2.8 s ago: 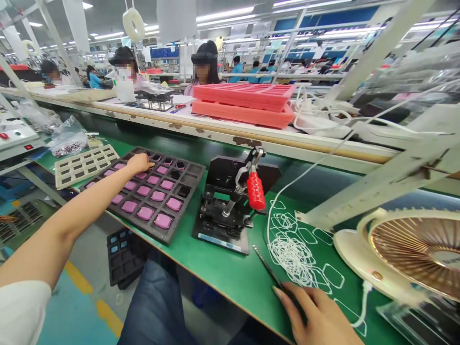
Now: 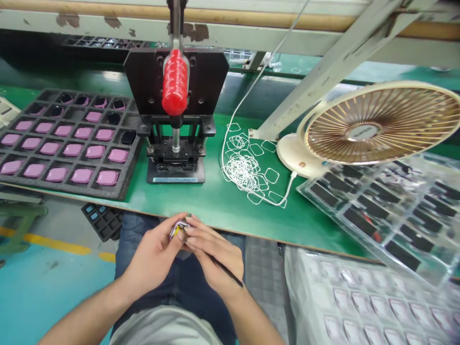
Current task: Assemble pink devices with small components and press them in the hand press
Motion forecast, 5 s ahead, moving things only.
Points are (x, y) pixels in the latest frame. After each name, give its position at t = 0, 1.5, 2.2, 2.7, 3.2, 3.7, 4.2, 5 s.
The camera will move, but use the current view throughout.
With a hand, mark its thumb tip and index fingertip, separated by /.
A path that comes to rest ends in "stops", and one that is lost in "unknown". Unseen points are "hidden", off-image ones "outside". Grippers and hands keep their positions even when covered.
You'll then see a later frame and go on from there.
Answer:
black tweezers: (221, 266) (331, 253) (442, 173) outside (223, 283) (219, 282) (230, 253) (336, 315)
pink device body: (179, 231) hidden hidden (204, 251) (198, 258) (196, 262) (203, 261) (206, 267)
small component: hidden hidden hidden (412, 228) (205, 260) (206, 262) hidden hidden
right hand: (193, 245)/(187, 243) (330, 229)/(297, 219) (419, 182)/(422, 184) (432, 213)/(410, 213) (224, 262)/(208, 260) (223, 262)/(209, 262) (203, 263)/(210, 255) (316, 296)/(310, 299)

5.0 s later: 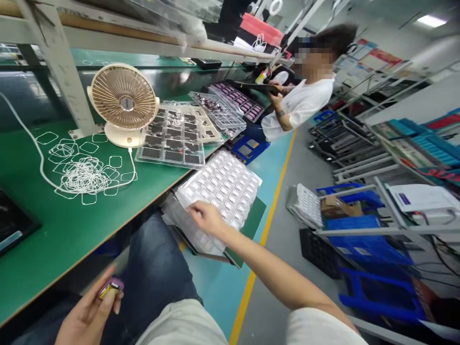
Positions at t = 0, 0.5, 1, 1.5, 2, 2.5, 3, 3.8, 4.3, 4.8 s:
black tweezers: (195, 210) (193, 185) (147, 250) (111, 264) (111, 306) (108, 318) (93, 328) (64, 292) hidden hidden
pink device body: (111, 288) (120, 277) (109, 289) (80, 324) (65, 317) (63, 321) (54, 319) (40, 326) (2, 304) outside
pink back cover with white inside: hidden hidden (125, 254) (97, 290) (75, 304) (70, 311) (54, 315) (38, 324) (1, 303) outside
left hand: (116, 288)/(113, 269) (124, 273)/(125, 260) (101, 294)/(110, 270) (66, 333)/(88, 295) (72, 330)/(53, 308) (66, 334)/(51, 315) (52, 327)/(45, 311) (53, 332)/(18, 330) unknown
right hand: (186, 211)/(187, 215) (191, 191)/(194, 188) (135, 248)/(130, 247) (97, 282)/(113, 281) (87, 314)/(75, 316) (87, 318)/(71, 323) (82, 314)/(61, 314) (25, 332)/(72, 316) unknown

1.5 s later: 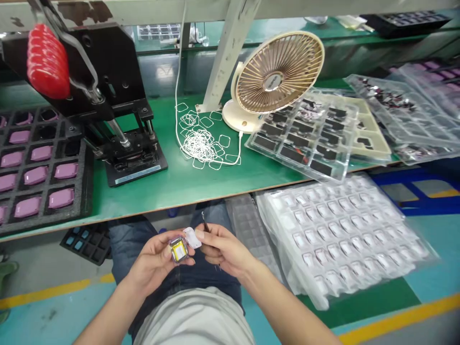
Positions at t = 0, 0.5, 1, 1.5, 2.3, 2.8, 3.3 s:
black tweezers: (206, 225) (207, 257) (204, 264) (191, 261) (187, 224) (137, 156) hidden
pink device body: (179, 250) (175, 239) (175, 241) (169, 234) (169, 234) (153, 205) (140, 183)
pink back cover with white inside: (192, 237) (182, 236) (180, 238) (170, 232) (169, 232) (153, 205) (140, 183)
left hand: (173, 249)/(184, 235) (177, 250)/(169, 227) (176, 250)/(171, 231) (169, 239)/(166, 225) (167, 242)/(165, 228) unknown
right hand: (198, 232)/(200, 238) (187, 248)/(183, 243) (187, 251)/(181, 246) (181, 245)/(176, 236) (170, 232)/(183, 242) unknown

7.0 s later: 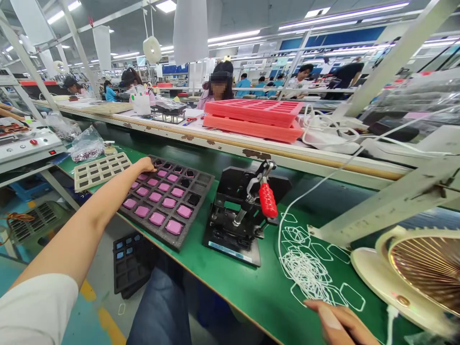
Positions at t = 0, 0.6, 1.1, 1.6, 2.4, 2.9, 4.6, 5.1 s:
black tweezers: hidden (325, 334) outside outside outside outside outside outside
pink device body: (153, 165) (200, 246) (236, 306) (233, 314) (235, 315) (238, 316) hidden (232, 330)
white gasket ring: hidden (275, 299) (237, 301) (233, 308) (235, 309) (238, 311) hidden hidden
left hand: (160, 162)/(157, 161) (198, 241)/(204, 232) (245, 306)/(250, 312) (240, 314)/(245, 312) (243, 314)/(244, 317) (248, 316)/(252, 320) unknown

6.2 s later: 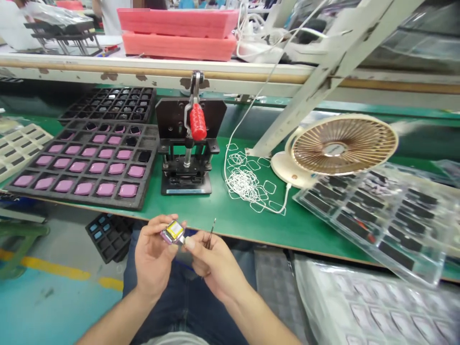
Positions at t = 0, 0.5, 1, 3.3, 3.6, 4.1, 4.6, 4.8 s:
black tweezers: (211, 235) (213, 240) (213, 241) (233, 254) (221, 284) (221, 287) (211, 284) (209, 265)
pink device body: (173, 232) (180, 235) (188, 242) (192, 263) (186, 253) (191, 253) (190, 248) (192, 251)
pink back cover with white inside: hidden hidden hidden (208, 250) (192, 252) (194, 251) (190, 246) (193, 250)
left hand: (175, 242)/(166, 228) (183, 246)/(173, 231) (187, 254)/(180, 235) (189, 267)/(198, 244) (188, 265)/(185, 236) (194, 268)/(192, 239) (187, 249)/(187, 232) (187, 248)/(185, 236)
right hand: (188, 239)/(190, 249) (194, 241)/(196, 251) (194, 247)/(199, 248) (210, 255)/(206, 249) (196, 263)/(194, 255) (201, 265)/(195, 254) (198, 258)/(198, 246) (192, 261)/(194, 256)

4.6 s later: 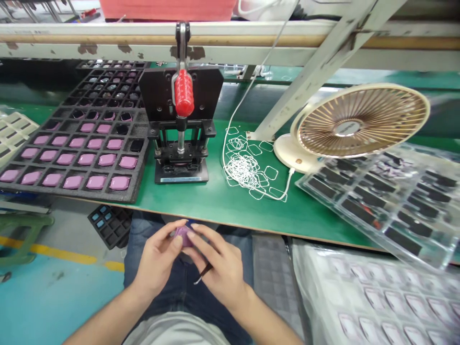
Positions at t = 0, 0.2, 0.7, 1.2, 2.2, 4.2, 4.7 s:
black tweezers: (204, 272) (203, 253) (212, 252) (210, 245) outside hidden outside
pink device body: hidden hidden hidden hidden (178, 157) (65, 131) hidden
pink device body: (183, 237) (186, 240) (191, 240) (190, 250) (185, 186) (180, 155) hidden
pink back cover with white inside: hidden hidden hidden hidden (178, 157) (65, 131) hidden
pink back cover with white inside: (184, 235) (187, 239) (192, 238) (190, 249) (185, 186) (180, 155) hidden
left hand: (180, 238)/(181, 221) (180, 237)/(180, 225) (188, 245)/(184, 223) (177, 243)/(191, 240) (177, 189)/(189, 184) (190, 178)/(194, 163) (183, 171)/(185, 156)
right hand: (192, 247)/(191, 235) (185, 249)/(188, 244) (194, 244)/(203, 259) (193, 238)/(195, 254) outside (48, 130)/(60, 125) outside

